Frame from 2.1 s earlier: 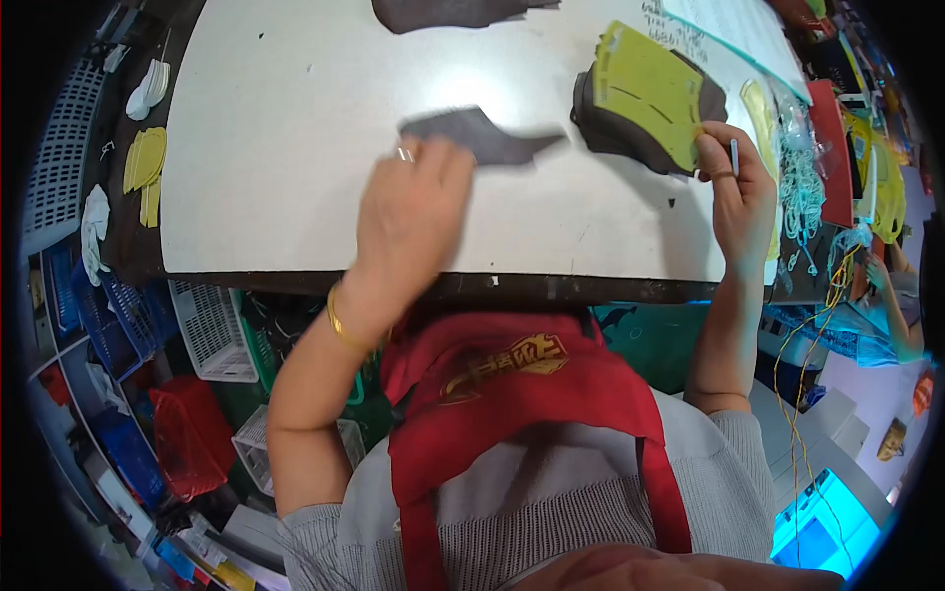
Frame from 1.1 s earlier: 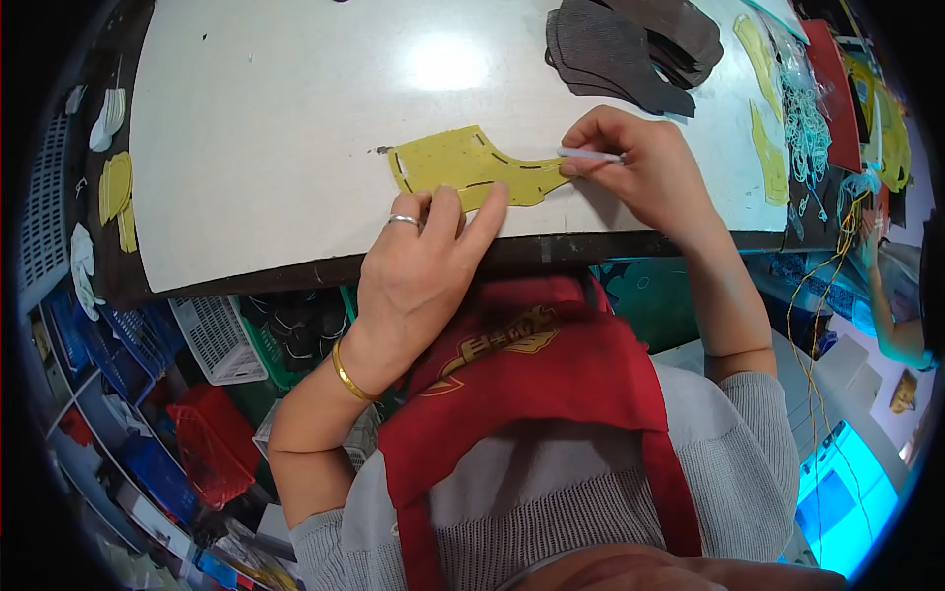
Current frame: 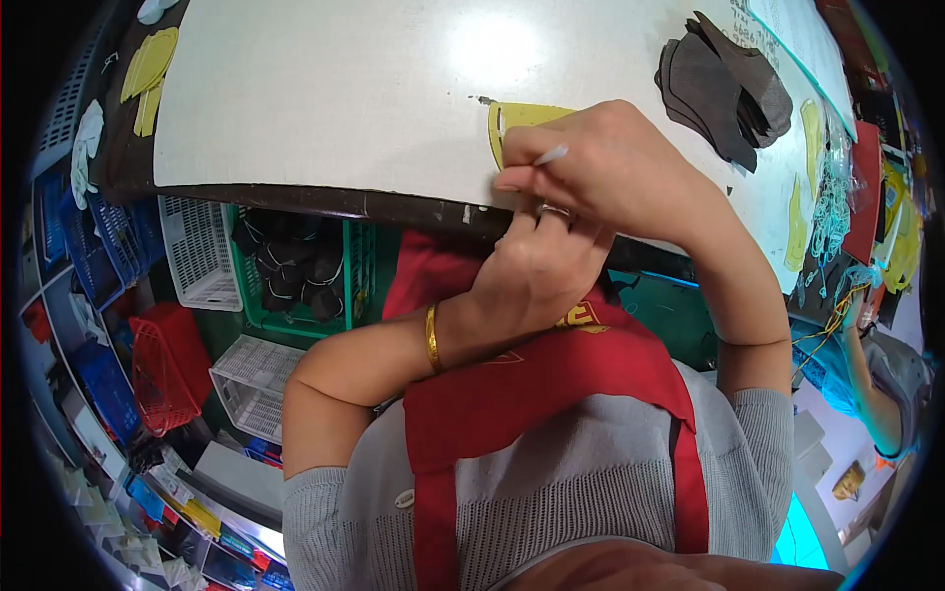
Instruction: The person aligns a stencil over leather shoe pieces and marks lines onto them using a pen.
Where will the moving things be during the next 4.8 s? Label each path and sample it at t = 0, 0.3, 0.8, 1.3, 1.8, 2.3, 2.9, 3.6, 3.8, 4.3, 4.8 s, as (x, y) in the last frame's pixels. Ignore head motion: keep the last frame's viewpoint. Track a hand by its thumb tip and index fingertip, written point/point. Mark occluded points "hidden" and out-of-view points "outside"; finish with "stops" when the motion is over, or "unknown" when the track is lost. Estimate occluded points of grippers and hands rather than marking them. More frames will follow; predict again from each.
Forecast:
yellow slotted stencil: (517, 121) (541, 149) (536, 156) (539, 141) (551, 148) (550, 148) (624, 110) (631, 116) (577, 153) stops
silver marking pen: (549, 157) (604, 76) (519, 113) (611, 187) (700, 154) (686, 189) (676, 149) (714, 173) (660, 181) (679, 162) (686, 185)
dark brown leather shoe piece: hidden hidden hidden hidden hidden hidden (615, 68) (706, 93) stops
dark brown leather shoe piece: outside outside outside outside outside outside outside (572, 152) hidden hidden hidden
left hand: (585, 244)/(611, 198) (587, 237)/(611, 187) (595, 244)/(599, 192) (593, 246)/(597, 194) (588, 219)/(619, 187) (584, 219)/(613, 191) (583, 129)/(605, 115) (567, 210)/(593, 193) (537, 204)/(556, 188) (544, 204)/(579, 176) (569, 223)/(612, 188)
right hand: (512, 174)/(527, 159) (518, 112)/(537, 107) (505, 122)/(494, 107) (558, 173)/(579, 162) (675, 135)/(651, 145) (645, 176)/(663, 174) (674, 158)/(673, 149) (700, 152)/(689, 145) (637, 173)/(634, 167) (650, 168)/(650, 160) (664, 183)/(682, 164)

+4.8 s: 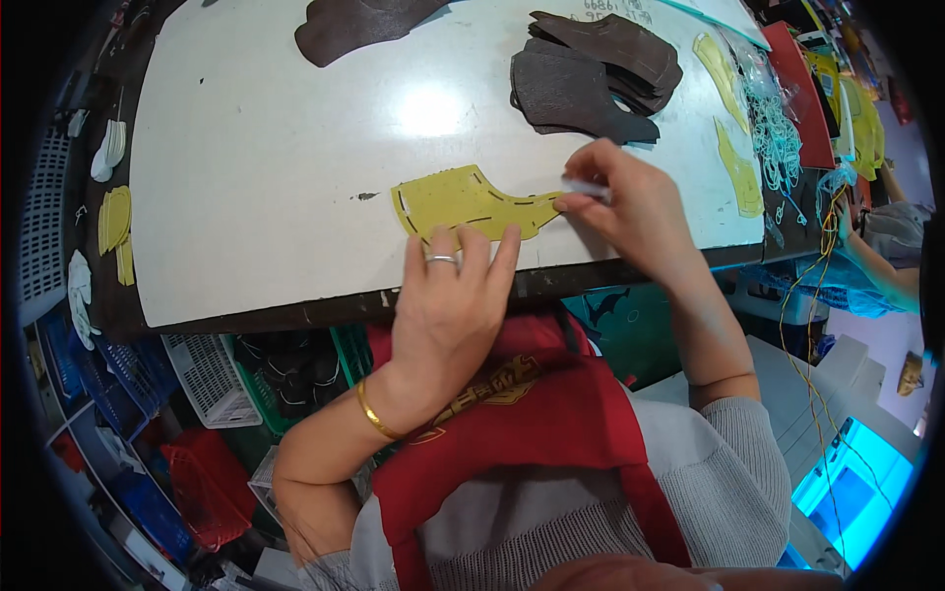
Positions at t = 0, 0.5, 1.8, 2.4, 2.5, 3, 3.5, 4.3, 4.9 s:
yellow slotted stencil: (461, 205) (422, 200) (451, 212) (538, 115) (581, 84) (457, 205) (442, 212) (439, 213) (426, 217)
silver marking pen: (586, 188) (467, 196) (589, 185) (613, 129) (654, 105) (582, 178) (532, 189) (548, 133) (443, 149)
dark brown leather shoe piece: hidden hidden hidden (559, 73) (548, 111) (555, 87) stops
dark brown leather shoe piece: (359, 25) (359, 25) (359, 25) (359, 25) (370, 9) (388, 223) hidden hidden hidden
left hand: (478, 274)/(505, 226) (519, 289)/(519, 239) (510, 260)/(527, 215) (429, 123)/(440, 93) (378, 69)/(378, 42) (437, 277)/(437, 257) (438, 274)/(443, 246) (489, 279)/(488, 230) (507, 282)/(493, 235)
right hand: (562, 197)/(575, 169) (431, 231)/(448, 215) (545, 194)/(566, 182) (604, 139)/(603, 132) (645, 110)/(644, 106) (531, 184)/(521, 174) (511, 196)/(508, 184) (486, 161)/(496, 143) (392, 211)/(403, 199)

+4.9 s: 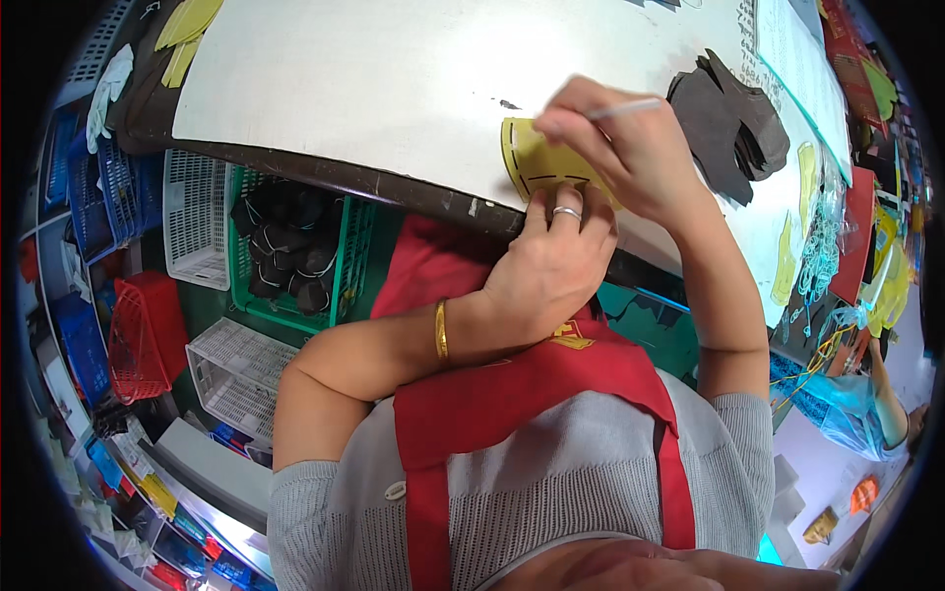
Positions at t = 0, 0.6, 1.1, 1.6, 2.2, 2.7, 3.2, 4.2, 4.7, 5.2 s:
yellow slotted stencil: (540, 158) (553, 162) (547, 161) (557, 159) (745, 119) (559, 156) (554, 151) (518, 130) (543, 159) (550, 152)
silver marking pen: (613, 111) (646, 133) (636, 151) (731, 160) (795, 194) (637, 167) (674, 150) (554, 149) (534, 114) (634, 167)
dark brown leather shoe piece: outside outside outside outside outside (508, 129) hidden hidden hidden hidden
left hand: (584, 251)/(593, 204) (582, 234)/(601, 198) (579, 225)/(604, 189) (584, 217)/(617, 189) (545, 34)/(557, 18) (519, 204)/(537, 183) (524, 206)/(551, 181) (576, 249)/(586, 205) (586, 247)/(591, 199) (581, 238)/(599, 196)
right hand: (538, 134)/(549, 130) (605, 127)/(610, 140) (597, 146)/(609, 143) (681, 157)/(672, 159) (772, 180)/(766, 169) (626, 179)/(618, 169) (646, 171)/(647, 161) (511, 175)/(530, 165) (504, 129)/(522, 122) (591, 162)/(612, 156)

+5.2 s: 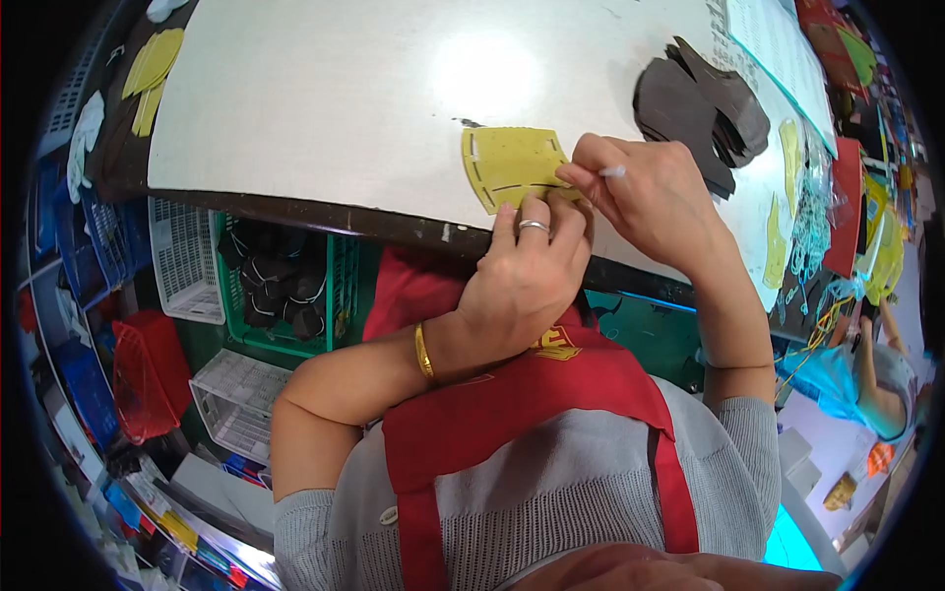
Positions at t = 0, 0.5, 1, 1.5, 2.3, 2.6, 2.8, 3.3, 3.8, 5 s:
yellow slotted stencil: (520, 164) (518, 168) (517, 166) (515, 166) (685, 106) (527, 167) (523, 168) (523, 166) (503, 164) (513, 163)
silver marking pen: (605, 173) (625, 141) (618, 129) (670, 194) (755, 182) (613, 167) (598, 171) (640, 169) (596, 144) (625, 149)
dark brown leather shoe piece: outside outside outside outside (547, 115) (474, 144) hidden hidden hidden hidden
left hand: (560, 248)/(574, 204) (562, 232)/(575, 204) (561, 228)/(571, 205) (556, 226)/(583, 199) (503, 156)/(520, 136) (493, 218)/(506, 200) (491, 225)/(506, 203) (500, 222)/(555, 195) (552, 255)/(563, 206) (564, 233)/(578, 202)
right hand: (560, 173)/(583, 164) (568, 137)/(578, 142) (571, 137)/(582, 139) (632, 180)/(646, 177) (725, 161)/(717, 154) (592, 181)/(587, 173) (577, 183)/(577, 175) (612, 189)/(621, 176) (542, 151)/(542, 155) (571, 139)/(582, 141)

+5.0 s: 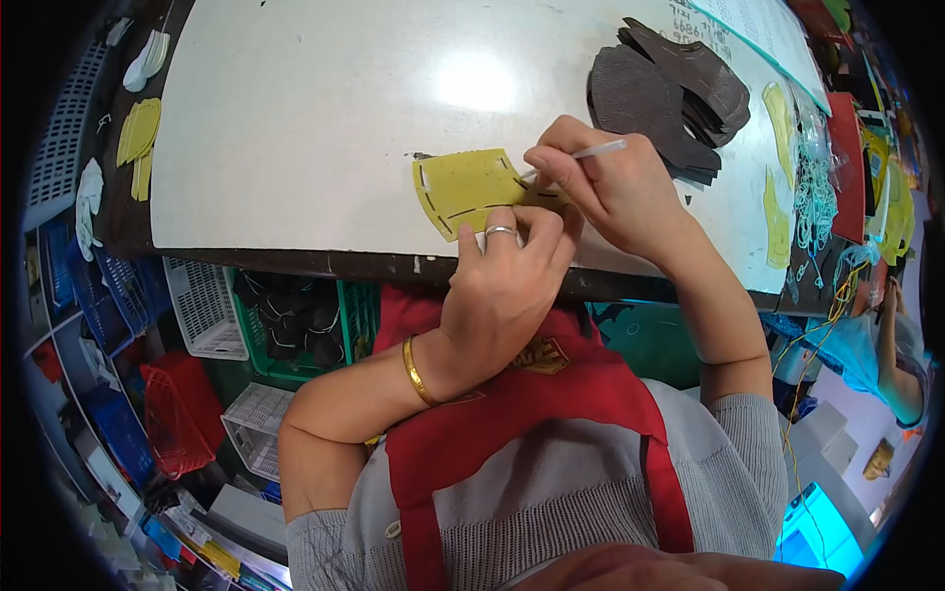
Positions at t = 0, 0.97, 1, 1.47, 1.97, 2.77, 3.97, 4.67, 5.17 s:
yellow slotted stencil: (475, 186) (459, 194) (468, 185) (635, 92) (604, 117) (551, 162) (500, 204) (497, 207) (493, 197)
silver marking pen: (582, 155) (499, 185) (505, 176) (680, 94) (675, 118) (663, 162) (615, 218) (466, 177) (558, 220)
dark brown leather shoe piece: hidden hidden hidden (628, 125) (634, 118) (643, 106) stops
dark brown leather shoe piece: outside outside outside outside (488, 21) (473, 191) hidden hidden hidden
left hand: (536, 250)/(547, 216) (498, 243)/(527, 210) (503, 240)/(530, 210) outside (416, 40)/outside (502, 254)/(508, 229) (491, 272)/(529, 234) (545, 293)/(554, 242) (548, 298)/(557, 247)
right hand: (520, 157)/(538, 153) (519, 187)/(527, 166) (518, 187)/(526, 167) (678, 108)/(679, 96) unknown

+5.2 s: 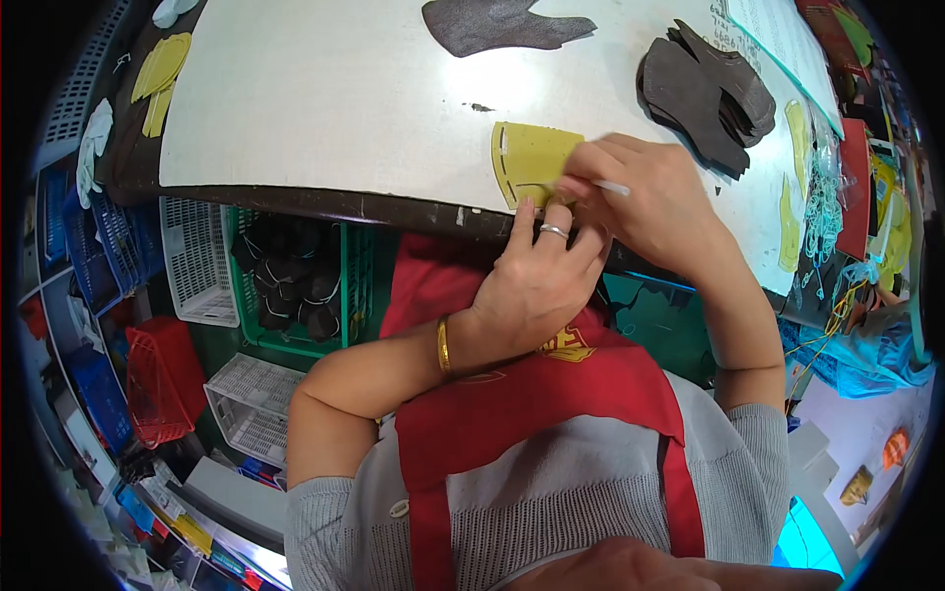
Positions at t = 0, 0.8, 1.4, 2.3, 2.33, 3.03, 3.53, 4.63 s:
yellow slotted stencil: (537, 163) (542, 169) (556, 151) (547, 171) (546, 169) (549, 168) (515, 178) (542, 172)
silver marking pen: (608, 186) (679, 202) (632, 181) (617, 196) (621, 188) (709, 172) (558, 132) (636, 169)
left hand: (583, 268)/(597, 218) (580, 241)/(607, 208) (560, 193)/(571, 175) (528, 226)/(554, 198) (526, 227)/(554, 197) (559, 249)/(582, 205) (580, 264)/(599, 216) (578, 245)/(604, 212)
right hand: (561, 178)/(581, 171) (634, 193)/(650, 193) (628, 185)/(632, 173) (611, 193)/(611, 181) (614, 190)/(614, 177) (660, 154)/(660, 154) (503, 179)/(524, 165) (591, 163)/(609, 163)

